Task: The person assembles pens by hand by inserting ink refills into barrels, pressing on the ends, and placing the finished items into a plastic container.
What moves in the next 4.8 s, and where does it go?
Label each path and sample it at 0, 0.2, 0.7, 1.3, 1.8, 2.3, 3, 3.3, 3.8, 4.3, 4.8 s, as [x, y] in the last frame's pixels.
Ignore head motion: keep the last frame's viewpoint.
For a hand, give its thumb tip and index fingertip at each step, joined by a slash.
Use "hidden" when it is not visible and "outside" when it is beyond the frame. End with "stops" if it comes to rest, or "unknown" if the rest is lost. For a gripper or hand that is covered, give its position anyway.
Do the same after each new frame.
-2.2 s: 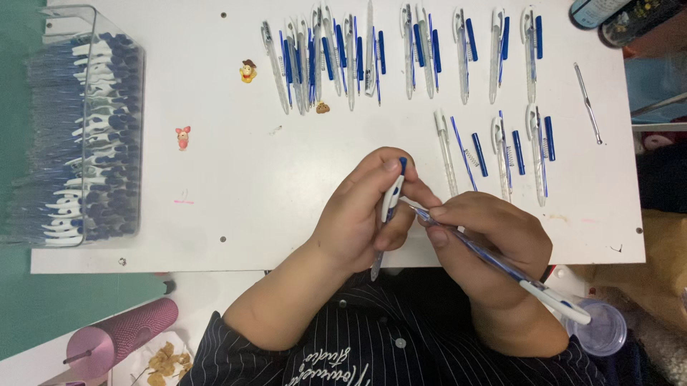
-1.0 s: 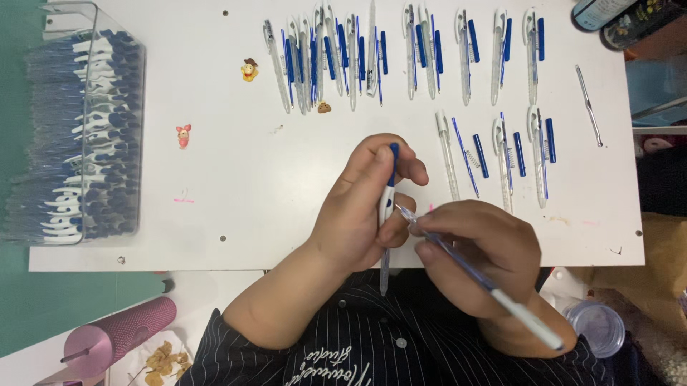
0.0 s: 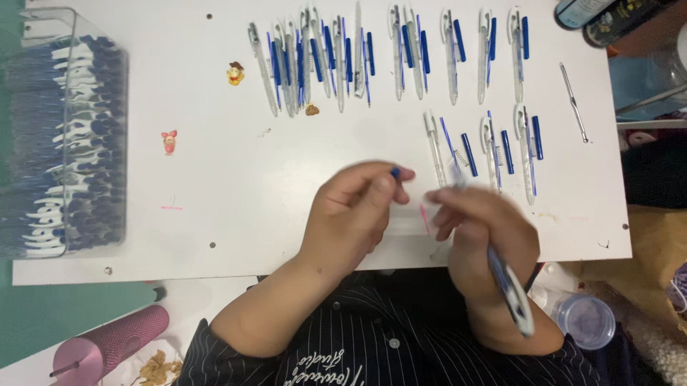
blue and white click pen: [494, 257] [478, 236] [463, 172] [455, 172] [472, 250] [532, 245] [512, 263] [437, 229] [422, 224] [435, 238] [446, 212]
clear pen barrel with white clip: [373, 227] [370, 226] [364, 225] [370, 213] [404, 188] [435, 181] [434, 190] [411, 168] [410, 155] stops
blue pen plunger: [395, 173] [425, 202] [431, 166] [430, 160] stops
thin blue ink refill: hidden hidden hidden hidden hidden [360, 158] [306, 149] [306, 150] [322, 156] [359, 166] [347, 162]
left hand: [387, 177]/[407, 177] [415, 201]/[414, 233] [370, 187]/[398, 173] [362, 171]/[382, 143] [334, 144]/[350, 129] [341, 147]/[356, 134] [269, 126]/[285, 130] [269, 131]/[289, 131] [287, 133]/[309, 135] [330, 143]/[353, 146] [316, 135]/[339, 136]
right hand: [472, 211]/[438, 197] [428, 208]/[421, 191] [436, 150]/[437, 141] [419, 149]/[429, 132] [415, 205]/[424, 179] [468, 201]/[477, 184] [457, 223]/[467, 212] [428, 199]/[415, 190] [400, 209]/[398, 189] [401, 202]/[395, 195] [435, 172]/[442, 169]

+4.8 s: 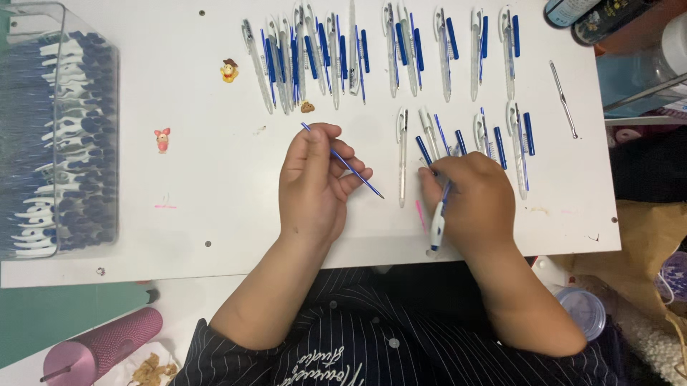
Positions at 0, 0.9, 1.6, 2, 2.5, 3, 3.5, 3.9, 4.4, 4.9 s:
blue and white click pen: [441, 209] [434, 245] [433, 215] [423, 210] [573, 216] [572, 213] [560, 209] [604, 220] [578, 197] [577, 257]
clear pen barrel with white clip: [403, 157] [403, 157] [400, 152] [404, 152] [413, 152] [429, 150] [436, 151] [434, 163] stops
blue pen plunger: [424, 152] [424, 152] [424, 152] [424, 152] [426, 156] [436, 155] [444, 155] [443, 161] stops
thin blue ink refill: [342, 160] [387, 182] [418, 159] [414, 158] [418, 158] [429, 157] [436, 159] [434, 165] stops
left hand: [313, 132]/[335, 134] [392, 165]/[398, 164] [401, 209]/[403, 175] [402, 205]/[403, 176] [415, 207]/[415, 173] [420, 205]/[424, 172] [425, 200]/[430, 169] [231, 176]/[210, 143] [67, 159]/[62, 155] [242, 144]/[234, 117]
right hand: [430, 170]/[436, 166] [396, 207]/[400, 202] [427, 198]/[431, 188] [423, 191]/[428, 184] [533, 164]/[537, 176] [538, 167]/[540, 172] [529, 167]/[529, 170] [574, 170]/[574, 172] [548, 160]/[552, 157] [612, 249]/[515, 185]

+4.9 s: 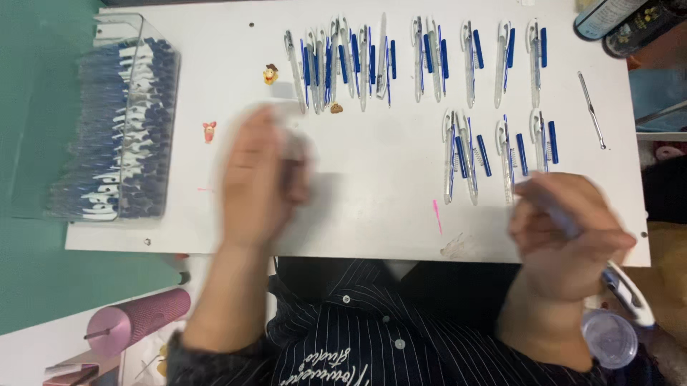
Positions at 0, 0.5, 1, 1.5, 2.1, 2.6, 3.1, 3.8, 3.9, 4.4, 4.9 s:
blue and white click pen: [588, 253] [514, 253] [496, 255] [487, 260] [504, 210] [498, 199] [488, 266] [480, 266] [476, 266] [468, 264] [460, 265]
clear pen barrel with white clip: [284, 150] [398, 200] [398, 199] [397, 199] [415, 220] [408, 222] [400, 205] [398, 210] hidden hidden hidden
blue pen plunger: hidden [422, 124] [413, 132] [407, 132] [447, 153] [439, 154] [415, 146] [417, 148] [418, 147] [414, 146] [410, 143]
left hand: [280, 131]/[274, 109] [396, 173]/[417, 148] [392, 170]/[417, 151] [388, 172]/[419, 152] [417, 189]/[448, 188] [426, 175]/[446, 200] [409, 162]/[436, 174] [414, 168]/[446, 175] [415, 167]/[446, 163] [405, 165]/[440, 164] [402, 161]/[437, 155]
right hand: [621, 244]/[531, 184] [441, 217]/[444, 198] [426, 216]/[425, 201] [420, 213]/[419, 198] [451, 177]/[442, 145] [449, 158]/[439, 151] [429, 226]/[437, 216] [426, 221]/[429, 221] [426, 220]/[425, 219] [423, 217]/[423, 219] [420, 215]/[417, 217]

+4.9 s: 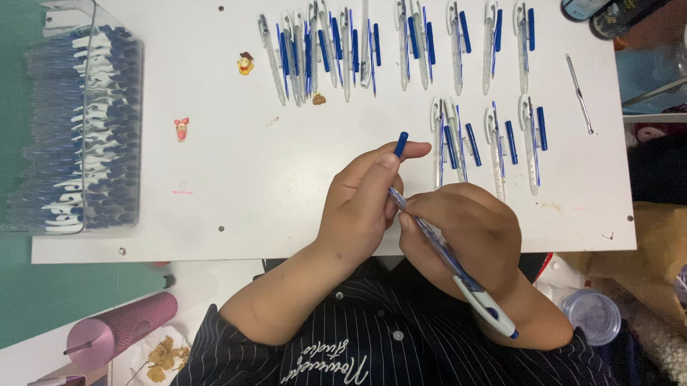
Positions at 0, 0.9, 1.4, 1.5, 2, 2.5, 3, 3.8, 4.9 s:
blue and white click pen: [453, 263] [535, 170] [435, 160] [436, 160] [421, 228] [507, 211] [578, 258] [444, 205] [414, 195]
clear pen barrel with white clip: hidden hidden [371, 191] [371, 190] [373, 172] [446, 173] [515, 220] [389, 154] [389, 154]
blue pen plunger: [400, 145] [453, 148] [420, 158] [431, 151] stops
thin blue ink refill: hidden hidden hidden hidden hidden [375, 152] [361, 154] [360, 154] [356, 162]
left hand: [389, 155]/[425, 147] [410, 164]/[438, 162] [377, 161]/[399, 142] [375, 158]/[396, 139] [347, 134]/[357, 120] [367, 138]/[382, 133] [336, 130]/[342, 120] [325, 128]/[332, 117] [340, 121]/[346, 112]
right hand: [410, 211]/[407, 214] [486, 117]/[476, 139] [418, 129]/[422, 128] [419, 128]/[425, 123] [378, 205]/[377, 186] [444, 194]/[459, 155] [545, 251]/[549, 213] [432, 167]/[425, 155] [417, 161]/[423, 159]

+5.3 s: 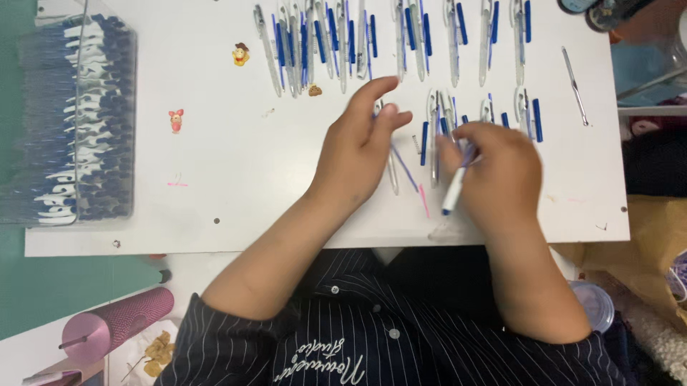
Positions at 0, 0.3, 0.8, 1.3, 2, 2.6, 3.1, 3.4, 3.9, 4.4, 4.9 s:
blue and white click pen: [459, 177] [526, 166] [556, 182] [586, 193] [629, 219] [599, 187] [581, 193] [557, 200] [590, 92] [561, 113] [564, 102]
clear pen barrel with white clip: [389, 150] [391, 149] [394, 148] [418, 147] stops
thin blue ink refill: [400, 161] [411, 166] [413, 136] [419, 154] [429, 154] stops
clear pen barrel with white clip: hidden hidden hidden hidden hidden hidden [12, 71] [369, 81] [451, 25] [443, 37] [430, 49]
blue pen plunger: hidden hidden hidden hidden hidden hidden [15, 21] outside outside outside outside
left hand: [388, 108]/[394, 83] [428, 110]/[415, 72] [414, 139]/[390, 139] [407, 156]/[393, 156] [344, 124]/[332, 94] [59, 128]/[73, 124] [23, 88]/[4, 73] [351, 86]/[382, 55] [431, 48]/[458, 25] [431, 61]/[451, 35] [423, 71]/[442, 44]
right hand: [444, 141]/[453, 135] [511, 130]/[517, 128] [539, 140]/[544, 139] [572, 152]/[570, 152] [614, 175]/[618, 174] [580, 151]/[584, 147] [625, 164]/[609, 160] [512, 159]/[470, 119] [475, 62]/[487, 22] [458, 79]/[469, 46] [464, 67]/[463, 51]

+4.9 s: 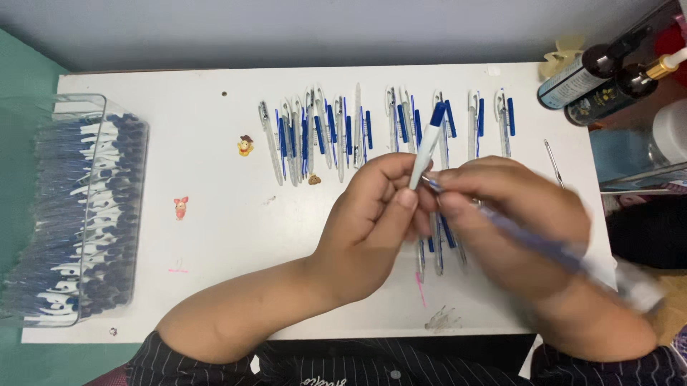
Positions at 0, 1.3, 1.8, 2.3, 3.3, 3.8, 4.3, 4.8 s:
blue and white click pen: [542, 244] [544, 197] [484, 261] [486, 271] [541, 246] [412, 243] [408, 238] [499, 325]
clear pen barrel with white clip: [418, 177] [371, 209] [378, 216] [390, 210] [357, 253] [345, 270] [350, 262] [410, 246]
blue pen plunger: [438, 114] [405, 138] [407, 140] [410, 151] [468, 198] [400, 215] [397, 218] [402, 256]
left hand: [411, 198]/[428, 172] [393, 158]/[406, 168] [392, 157]/[409, 162] [395, 169]/[412, 171] [440, 217]/[454, 219] [356, 242]/[374, 215] [358, 229]/[371, 203] [342, 221]/[359, 210]
right hand: [449, 197]/[447, 182] [559, 180]/[464, 140] [412, 222]/[417, 206] [411, 221]/[418, 211] [462, 205]/[456, 186] [400, 219]/[403, 219] [404, 220]/[415, 215] [426, 273]/[428, 259]

